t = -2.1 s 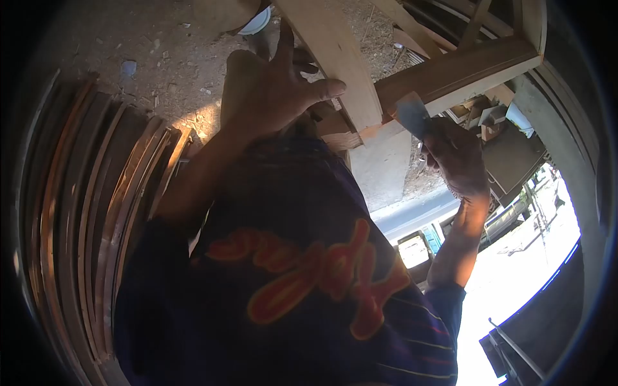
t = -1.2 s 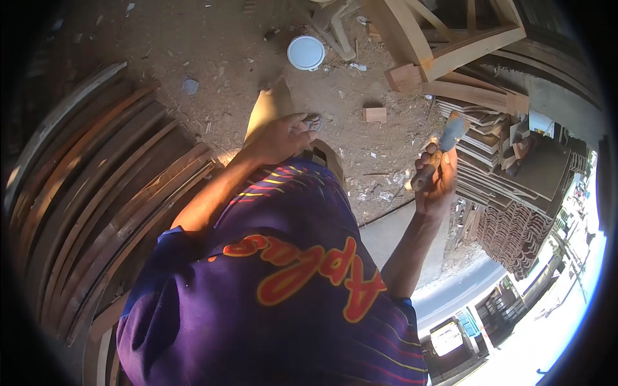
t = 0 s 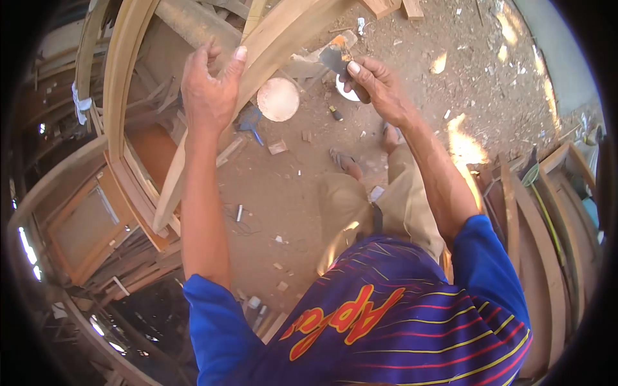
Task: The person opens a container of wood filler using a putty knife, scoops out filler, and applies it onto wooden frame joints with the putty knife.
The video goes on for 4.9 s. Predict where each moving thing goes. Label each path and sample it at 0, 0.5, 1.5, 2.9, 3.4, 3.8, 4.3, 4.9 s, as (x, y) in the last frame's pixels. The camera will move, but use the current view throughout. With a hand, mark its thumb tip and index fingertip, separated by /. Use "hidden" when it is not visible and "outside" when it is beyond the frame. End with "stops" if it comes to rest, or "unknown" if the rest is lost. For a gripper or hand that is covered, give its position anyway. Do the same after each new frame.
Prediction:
metal putty knife: (340, 64) (326, 26) (324, 11) (392, 103) (379, 78) (371, 73) (367, 72) (376, 88)
left hand: (243, 54)/(211, 41) (250, 21)/(255, 29) (248, 20)/(260, 33) (249, 22)/(255, 29) (205, 80)/(198, 58) (201, 77)/(193, 57) (216, 58)/(206, 43) (346, 76)/(336, 67)
right hand: (352, 63)/(343, 78) (336, 30)/(334, 35) (340, 15)/(338, 16) (388, 107)/(391, 108) (374, 83)/(376, 83) (374, 79)/(375, 78) (365, 80)/(366, 77) (373, 95)/(375, 87)

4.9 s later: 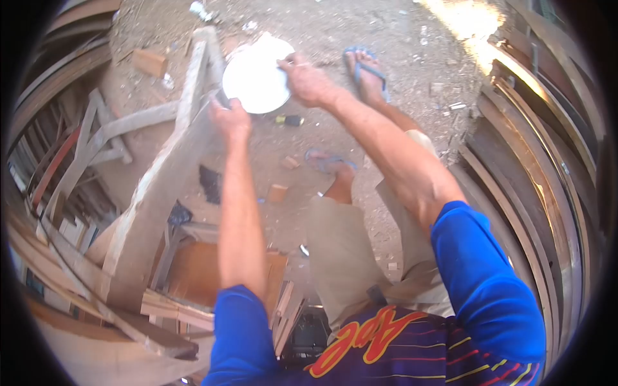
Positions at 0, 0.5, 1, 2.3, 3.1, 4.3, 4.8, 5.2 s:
metal putty knife: (284, 64) (287, 63) (260, 81) (267, 90) hidden (82, 338) (76, 344) hidden
round white bucket lid: (258, 78) (257, 83) (301, 189) (314, 198) (294, 251) (294, 256) (294, 255) (289, 252)
left hand: (233, 96)/(214, 96) (228, 89)/(220, 94) (303, 210)/(296, 210) (315, 218)/(309, 207) (300, 266)/(294, 262) (298, 269)/(294, 264) (296, 269)/(292, 263) (294, 267)/(289, 261)
right hand: (291, 80)/(283, 64) (286, 75)/(285, 62) (272, 85)/(269, 81) (288, 108)/(287, 95) unknown

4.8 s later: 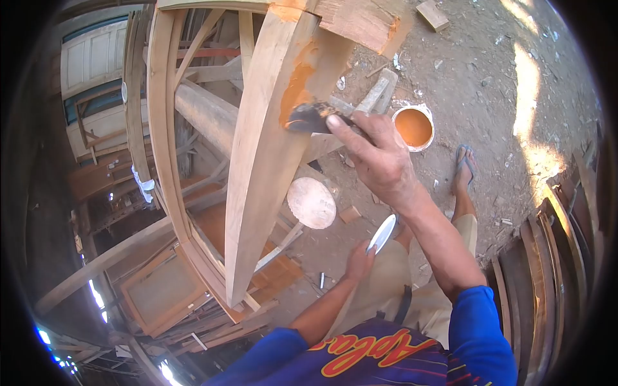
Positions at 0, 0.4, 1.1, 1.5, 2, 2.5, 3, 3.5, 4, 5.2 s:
metal putty knife: (319, 119) (344, 79) (346, 75) (327, 76) (308, 150) (340, 48) (342, 242) (387, 254) (473, 184) (435, 119)
round white bucket lid: (381, 234) (381, 230) (375, 235) (376, 240) (373, 243) (374, 239) (350, 246) (340, 247) (400, 192) (421, 125)
left hand: (373, 247)/(370, 243) (374, 244)/(371, 240) (370, 246)/(366, 243) (371, 249)/(368, 247) (368, 249)/(364, 245) (371, 246)/(367, 241) (357, 250)/(354, 245) (347, 250)/(342, 244) (380, 197)/(374, 187) (390, 131)/(387, 126)
right hand: (354, 147)/(332, 119) (373, 109)/(355, 82) (372, 114)/(355, 80) (356, 138)/(340, 86) (344, 197)/(323, 155) (412, 134)/(373, 56) (368, 266)/(351, 231) (403, 280)/(401, 251) (474, 205)/(477, 204) (431, 129)/(436, 130)

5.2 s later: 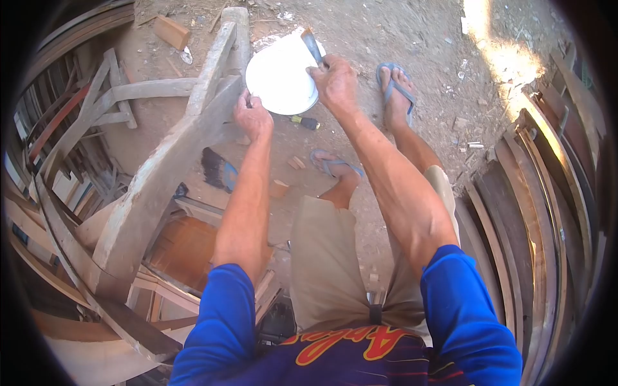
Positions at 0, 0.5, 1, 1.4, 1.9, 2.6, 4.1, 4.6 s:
metal putty knife: (314, 50) (317, 51) (297, 23) (312, 24) (304, 23) (293, 41) (383, 29) hidden
white bucket of wood filler: (286, 70) (286, 70) (286, 70) (286, 70) (286, 70) (286, 70) (323, 57) hidden
round white bucket lid: (282, 78) (282, 75) (278, 67) (286, 64) (282, 76) (282, 75) (319, 58) hidden
left hand: (252, 98)/(247, 91) (252, 94)/(245, 89) (234, 67)/(249, 78) (246, 31)/(255, 36) (231, 71)/(233, 75) (259, 98)/(266, 93) (249, 85)/(273, 112) outside
right hand: (310, 71)/(322, 66) (309, 69)/(321, 68) (295, 35)/(303, 34) (313, 34)/(320, 36) (297, 42)/(306, 34) (307, 61)/(310, 53) (386, 43)/(392, 58) unknown

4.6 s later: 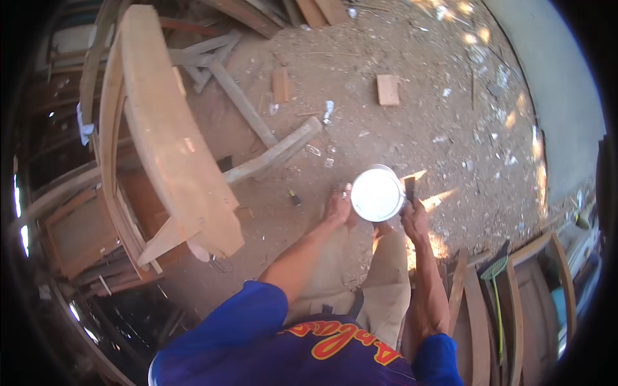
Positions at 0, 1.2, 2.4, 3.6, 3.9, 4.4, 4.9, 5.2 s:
metal putty knife: (410, 191) (367, 32) (468, 44) (453, 72) (470, 48) (412, 8) (360, 33) (361, 43)
white bucket of wood filler: (378, 192) (346, 52) (342, 57) stops
round white bucket lid: (377, 195) (346, 51) (338, 53) stops
left hand: (352, 185)/(348, 197) (318, 45)/(326, 62) (343, 203)/(341, 203) (353, 244)/(356, 242) (328, 195)/(334, 195) (312, 85)/(319, 93) (317, 47)/(310, 51) (328, 49)/(319, 52)
right hand: (407, 200)/(404, 202) (367, 35)/(369, 44) (472, 65)/(481, 66) (454, 89)/(461, 88) (472, 56)/(477, 66) (414, 14)/(420, 27) (359, 37)/(360, 43) (355, 56)/(357, 55)

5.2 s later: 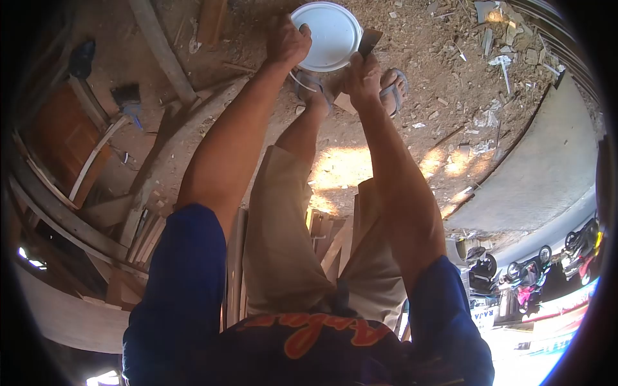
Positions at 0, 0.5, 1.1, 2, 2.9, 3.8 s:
metal putty knife: (367, 47) (370, 48) (380, 53) (380, 5) (325, 32) (320, 32)
round white bucket lid: (323, 36) (327, 38) (329, 39) (346, 64) (359, 97) (355, 94)
left hand: (307, 26)/(290, 15) (312, 23)/(287, 20) (305, 20)/(283, 21) (332, 94)/(330, 83) (356, 106)/(355, 98) (350, 105)/(350, 97)
right hand: (343, 64)/(348, 62) (353, 56)/(355, 61) (368, 57)/(364, 60) (371, 6)/outside (329, 44)/(327, 42) (325, 37)/(328, 36)

